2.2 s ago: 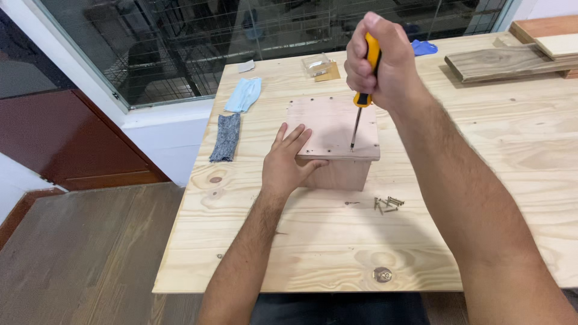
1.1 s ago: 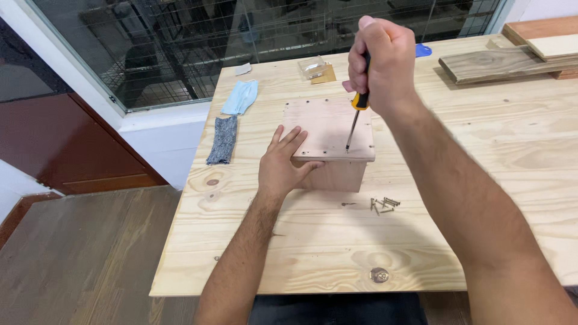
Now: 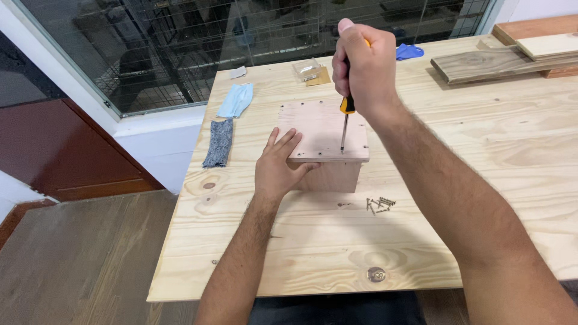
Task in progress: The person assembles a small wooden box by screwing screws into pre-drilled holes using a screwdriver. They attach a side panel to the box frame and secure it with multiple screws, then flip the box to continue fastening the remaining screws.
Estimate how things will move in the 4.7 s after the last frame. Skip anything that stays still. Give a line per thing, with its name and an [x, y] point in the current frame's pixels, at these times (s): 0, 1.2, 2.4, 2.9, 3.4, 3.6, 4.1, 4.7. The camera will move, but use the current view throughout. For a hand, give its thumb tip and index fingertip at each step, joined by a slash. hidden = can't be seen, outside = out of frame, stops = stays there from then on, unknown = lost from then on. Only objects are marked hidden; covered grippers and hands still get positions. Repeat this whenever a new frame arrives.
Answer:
yellow and black screwdriver: [349, 97] [345, 92] [350, 99] [358, 99] [351, 95] [350, 98] [338, 95] [341, 85]
left hand: [317, 165]/[301, 136] [317, 165]/[302, 135] [317, 165]/[301, 136] [318, 165]/[301, 136] [317, 165]/[300, 135] [317, 165]/[300, 135] [348, 120]/[341, 85] [375, 38]/[348, 82]
right hand: [342, 23]/[345, 63] [333, 33]/[337, 57] [337, 42]/[343, 63] [372, 22]/[359, 56] [346, 29]/[344, 58] [347, 22]/[345, 61] [335, 44]/[321, 63] [354, 128]/[357, 102]

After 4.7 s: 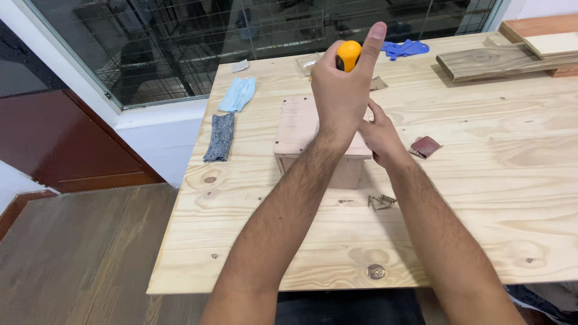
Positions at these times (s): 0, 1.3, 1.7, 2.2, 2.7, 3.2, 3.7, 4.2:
yellow and black screwdriver: [345, 77] [324, 85] [350, 66] [348, 91] [345, 91] [340, 89] [339, 93] [333, 93]
left hand: [381, 28]/[352, 74] [331, 18]/[330, 55] [373, 20]/[365, 51] [376, 35]/[356, 55] [375, 12]/[364, 52] [364, 11]/[358, 54] [366, 28]/[347, 55] [346, 36]/[336, 58]
right hand: [356, 122]/[360, 96] [355, 117]/[369, 99] [359, 127]/[357, 103] [356, 117]/[374, 99] [343, 120]/[354, 105] stops

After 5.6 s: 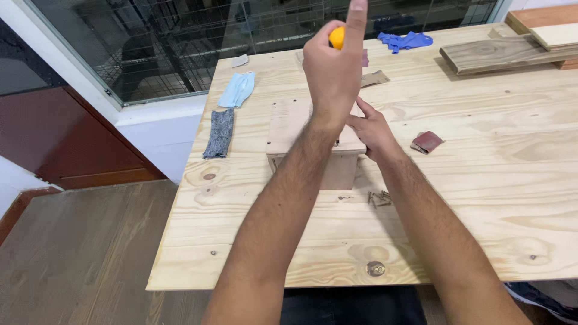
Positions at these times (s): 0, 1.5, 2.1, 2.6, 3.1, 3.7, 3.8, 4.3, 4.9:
left hand: [359, 3]/[357, 52] [362, 16]/[345, 47] [361, 24]/[353, 53] [349, 25]/[346, 53] [346, 12]/[345, 47] [358, 27]/[355, 48] [335, 13]/[339, 39] [359, 19]/[353, 41] [346, 11]/[349, 42]

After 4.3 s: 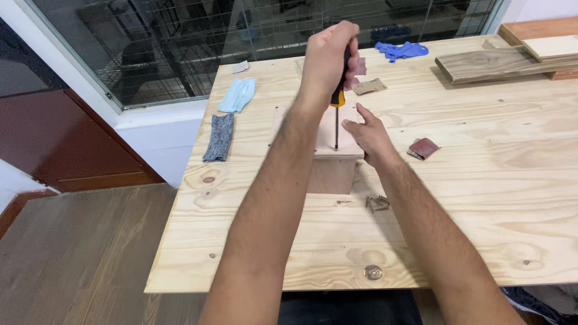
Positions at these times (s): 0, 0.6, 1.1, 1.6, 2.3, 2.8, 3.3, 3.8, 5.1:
left hand: [357, 30]/[351, 51] [345, 22]/[348, 51] [347, 27]/[343, 54] [343, 29]/[341, 60] [352, 18]/[340, 58] [384, 48]/[359, 70] [386, 38]/[357, 66] [360, 39]/[361, 52] [353, 57]/[335, 71]
right hand: [344, 121]/[359, 105] [344, 120]/[358, 104] [345, 122]/[359, 106] [347, 121]/[361, 105] [345, 122]/[360, 105] [347, 124]/[346, 101] [348, 124]/[356, 102] [343, 122]/[359, 106] [349, 121]/[362, 106]

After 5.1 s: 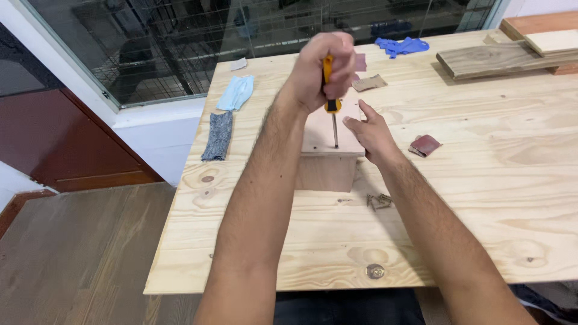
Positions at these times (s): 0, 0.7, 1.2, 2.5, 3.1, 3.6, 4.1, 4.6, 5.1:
yellow and black screwdriver: [331, 96] [331, 92] [333, 90] [334, 79] [334, 88] [338, 93] [332, 90] [337, 95] [307, 81]
left hand: [349, 51]/[331, 66] [345, 33]/[345, 49] [349, 33]/[342, 52] [348, 40]/[350, 54] [351, 20]/[345, 54] [367, 40]/[346, 59] [353, 35]/[347, 55] [364, 50]/[343, 61] [297, 15]/[291, 46]
right hand: [346, 118]/[360, 101] [344, 116]/[359, 101] [345, 115]/[359, 100] [343, 115]/[360, 99] [343, 117]/[357, 101] [345, 117]/[361, 100] [345, 116]/[361, 100] [344, 117]/[360, 100] [336, 124]/[337, 125]

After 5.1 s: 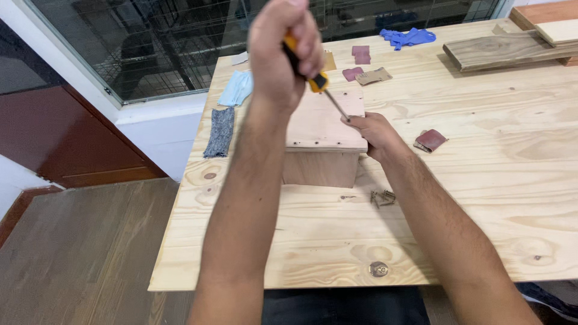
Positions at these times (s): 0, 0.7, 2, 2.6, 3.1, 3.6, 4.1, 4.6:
yellow and black screwdriver: [312, 75] [196, 161] [223, 203] [265, 198] [260, 197] [261, 198] [268, 189] [274, 161]
partly assembled wooden box: [322, 136] [313, 129] [299, 159] [301, 159] [299, 158] [297, 157] [302, 154] [308, 137]
square plywood panel: hidden hidden [322, 107] [321, 106] [321, 106] [354, 129] [365, 123] [390, 104]
left hand: [302, 5]/[295, 38] [175, 123]/[179, 142] [226, 172]/[218, 172] [279, 199]/[276, 174] [278, 198]/[274, 176] [278, 195]/[274, 175] [285, 187]/[280, 167] [288, 162]/[288, 140]
right hand: [341, 120]/[343, 120] [317, 169]/[307, 160] [367, 114]/[364, 109] [331, 114]/[346, 101] [323, 122]/[320, 117] [346, 137]/[383, 108] [378, 114]/[383, 117] [411, 135]/[419, 118]

